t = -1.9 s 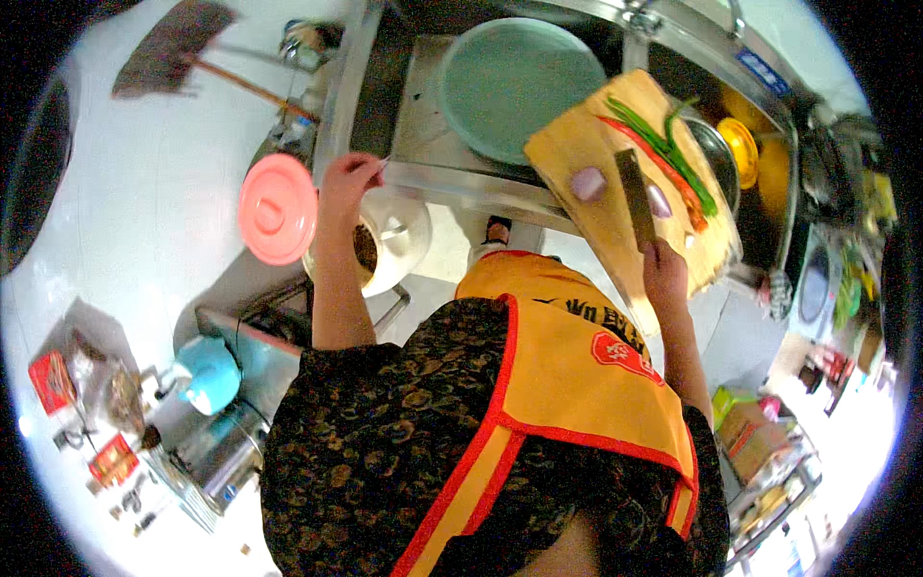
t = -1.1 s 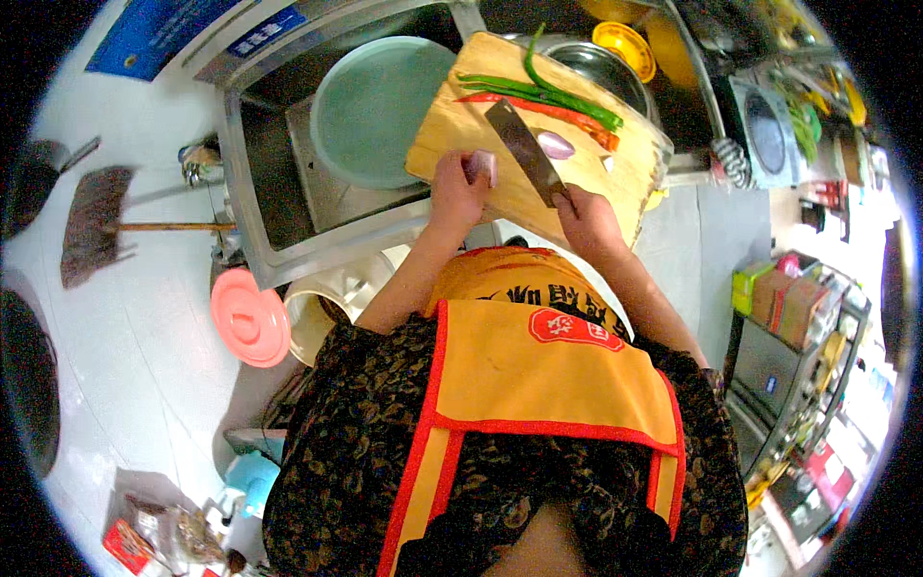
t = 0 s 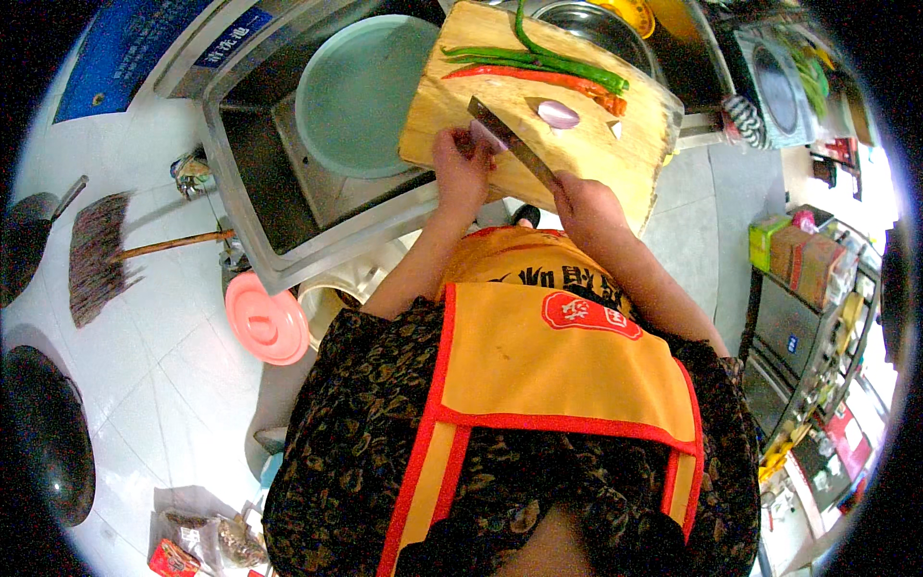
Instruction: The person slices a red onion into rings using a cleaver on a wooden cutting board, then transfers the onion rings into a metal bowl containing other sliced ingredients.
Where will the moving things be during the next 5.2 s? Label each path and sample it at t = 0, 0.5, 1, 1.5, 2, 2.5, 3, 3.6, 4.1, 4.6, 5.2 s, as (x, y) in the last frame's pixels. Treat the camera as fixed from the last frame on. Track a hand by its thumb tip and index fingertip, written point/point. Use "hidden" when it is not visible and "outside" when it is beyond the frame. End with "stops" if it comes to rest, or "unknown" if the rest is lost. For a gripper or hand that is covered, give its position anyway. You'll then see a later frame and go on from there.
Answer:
steel cleaver: (515, 146) (507, 143) (493, 135) (547, 130) (612, 149) (571, 178) (603, 161) (588, 162) (591, 164) (577, 164) (573, 165)
red onion chunk: (485, 137) (484, 139) (485, 136) (490, 118) (488, 109) stops
red onion wedge: (557, 114) (557, 114) (557, 114) (557, 114) (561, 115) (546, 87) (556, 152) stops
left hand: (485, 139)/(473, 139) (485, 142)/(470, 138) (484, 147)/(469, 137) (494, 132)/(474, 106) (546, 117)/(560, 99) (552, 85)/(548, 80) (557, 143)/(545, 138) (555, 153)/(539, 145) (545, 151)/(542, 136) (547, 150)/(547, 144) (544, 151)/(545, 146)
right hand: (553, 188)/(560, 191) (548, 191)/(559, 191) (528, 176)/(539, 176) (574, 180)/(580, 183) (619, 197)/(620, 205) (596, 219)/(595, 225) (617, 206)/(618, 215) (604, 210)/(605, 213) (610, 212)/(614, 218) (601, 221)/(609, 215) (595, 224)/(606, 217)

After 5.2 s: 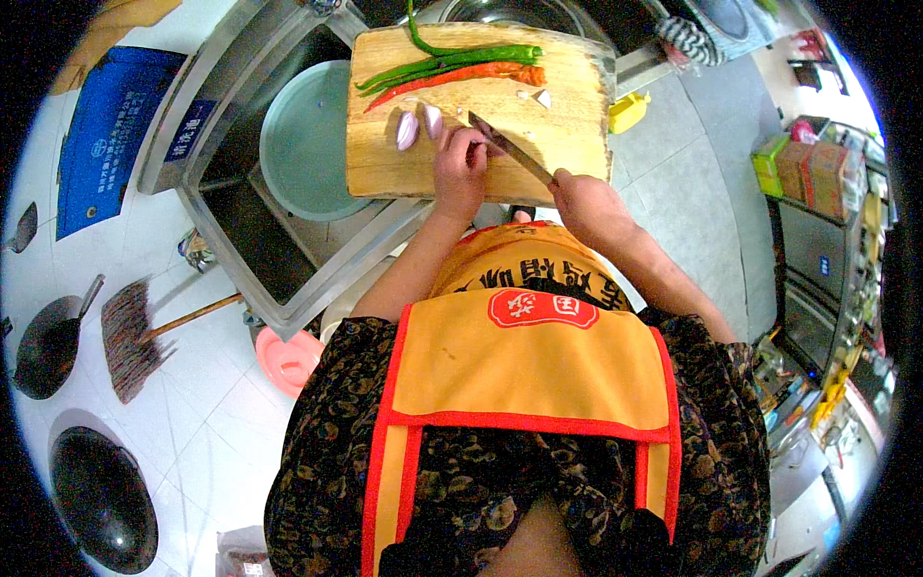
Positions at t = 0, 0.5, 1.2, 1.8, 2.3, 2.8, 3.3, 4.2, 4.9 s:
steel cleaver: (513, 150) (503, 143) (567, 145) (491, 146) (436, 145) (463, 140) (469, 154) (433, 464) hidden
red onion chunk: (418, 127) (418, 127) (418, 127) (418, 127) (413, 121) (372, 142) (373, 359) (440, 482) (442, 485)
red onion wedge: (487, 143) (480, 143) (482, 126) (387, 134) (380, 141) (372, 150) (377, 364) (444, 484) (447, 487)
left hand: (482, 146)/(481, 141) (481, 147)/(479, 140) (499, 140)/(495, 120) (396, 123)/(384, 117) (423, 102)/(405, 102) (350, 132)/(369, 118) (349, 362)/(349, 345) (434, 487)/(427, 483) (434, 492)/(429, 484)
right hand: (553, 202)/(564, 191) (536, 184)/(542, 187) (574, 174)/(580, 189) (510, 165)/(520, 175) (489, 178)/(502, 189) (538, 146)/(532, 128) (544, 122)/(514, 97) (443, 482)/(432, 473) (435, 485)/(433, 478)

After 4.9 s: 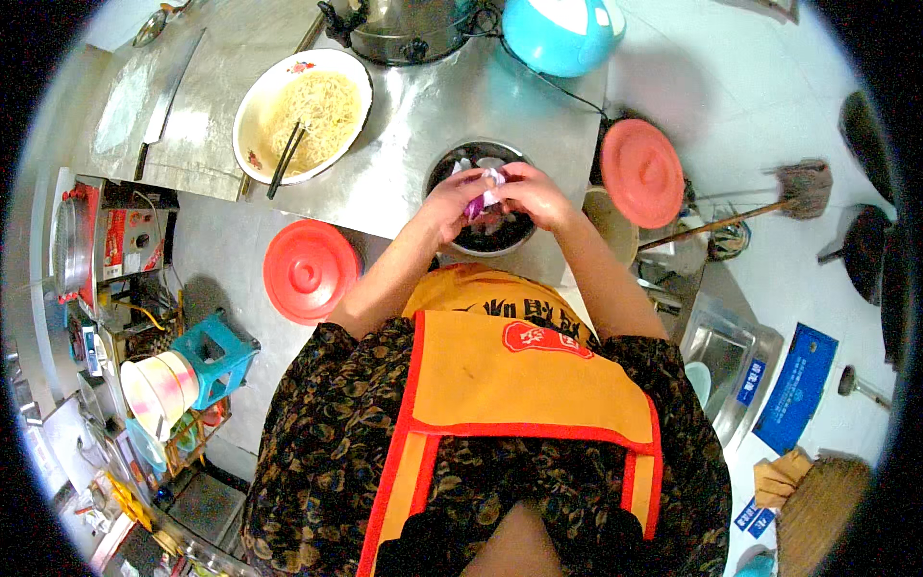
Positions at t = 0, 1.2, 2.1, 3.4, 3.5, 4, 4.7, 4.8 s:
red onion wedge: (477, 202) (483, 185) (491, 187) (486, 193) (484, 183) (478, 178) (494, 190) (496, 187)
left hand: (487, 178)/(495, 173) (497, 194)/(497, 172) (496, 184)/(497, 180) (488, 190)/(494, 182) (488, 177)/(493, 172) (474, 171)/(477, 161) (482, 185)/(483, 172) (483, 183)/(483, 172)
right hand: (493, 188)/(489, 179) (499, 189)/(491, 186) (509, 184)/(497, 176) (495, 189)/(495, 183) (492, 177)/(492, 172) (501, 180)/(496, 167) (518, 195)/(513, 185) (516, 193)/(514, 184)

